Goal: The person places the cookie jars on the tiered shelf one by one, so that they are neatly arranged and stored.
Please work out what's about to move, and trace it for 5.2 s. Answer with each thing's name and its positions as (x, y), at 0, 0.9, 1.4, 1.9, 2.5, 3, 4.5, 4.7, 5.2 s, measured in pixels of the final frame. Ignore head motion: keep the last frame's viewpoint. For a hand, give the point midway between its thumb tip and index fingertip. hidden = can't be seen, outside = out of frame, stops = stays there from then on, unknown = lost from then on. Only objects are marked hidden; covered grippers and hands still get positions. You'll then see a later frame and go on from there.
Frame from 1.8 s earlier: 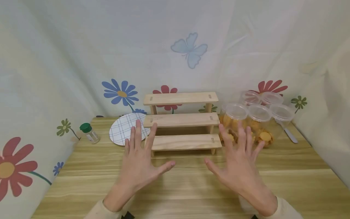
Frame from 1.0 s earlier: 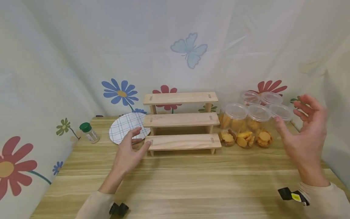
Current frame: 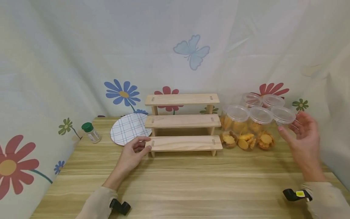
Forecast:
clear plastic cookie jar: (275, 128) (274, 128) (274, 128) (274, 128) (281, 123) (300, 105) (213, 64) (195, 66) (168, 72)
right hand: (281, 120) (265, 131) (262, 132) (263, 132) (269, 128) (283, 112) (205, 74) (191, 74) (166, 79)

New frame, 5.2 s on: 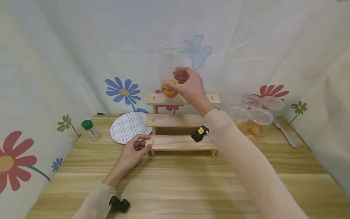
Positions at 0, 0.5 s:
clear plastic cookie jar: (172, 71) (162, 74)
right hand: (168, 78) (159, 81)

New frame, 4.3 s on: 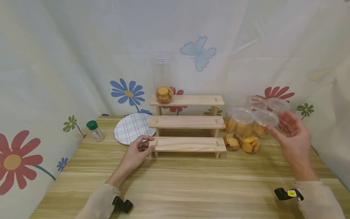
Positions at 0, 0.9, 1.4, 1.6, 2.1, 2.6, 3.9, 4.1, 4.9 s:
clear plastic cookie jar: (258, 131) (257, 132) (257, 131) (257, 131) (258, 131) (267, 122) (251, 79) (239, 77) (199, 76)
right hand: (269, 119) (248, 134) (248, 135) (248, 135) (249, 135) (257, 127) (241, 86) (231, 84) (194, 81)

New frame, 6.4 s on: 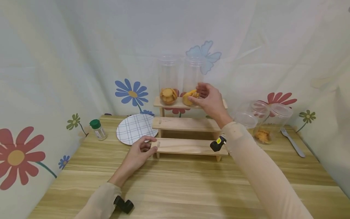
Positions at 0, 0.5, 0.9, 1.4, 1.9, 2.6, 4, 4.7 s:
clear plastic cookie jar: (244, 123) (244, 123) (244, 123) (244, 123) (244, 123) (244, 123) (240, 133) (241, 132)
right hand: (190, 91) (193, 89) (205, 88) (232, 95) (243, 107) (240, 125) (232, 136) (235, 134)

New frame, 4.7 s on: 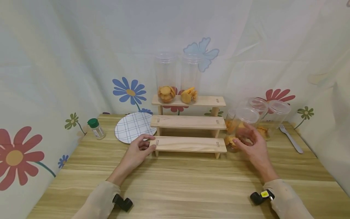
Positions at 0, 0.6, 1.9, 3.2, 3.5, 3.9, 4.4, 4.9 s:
clear plastic cookie jar: (240, 129) (248, 120) (231, 80) (218, 80) stops
right hand: (233, 131) (240, 123) (222, 84) (211, 86) (214, 88) (223, 89) (248, 96) (287, 99)

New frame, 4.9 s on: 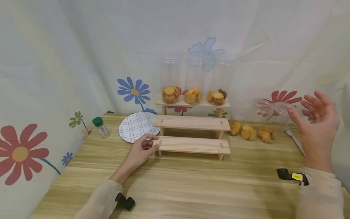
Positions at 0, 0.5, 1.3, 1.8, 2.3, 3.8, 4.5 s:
clear plastic cookie jar: (276, 122) (276, 122) (276, 122) (276, 122) (276, 121) (305, 102) (274, 99)
right hand: (294, 101) (298, 108) (276, 120) (269, 123) (269, 124) (292, 104) (261, 103)

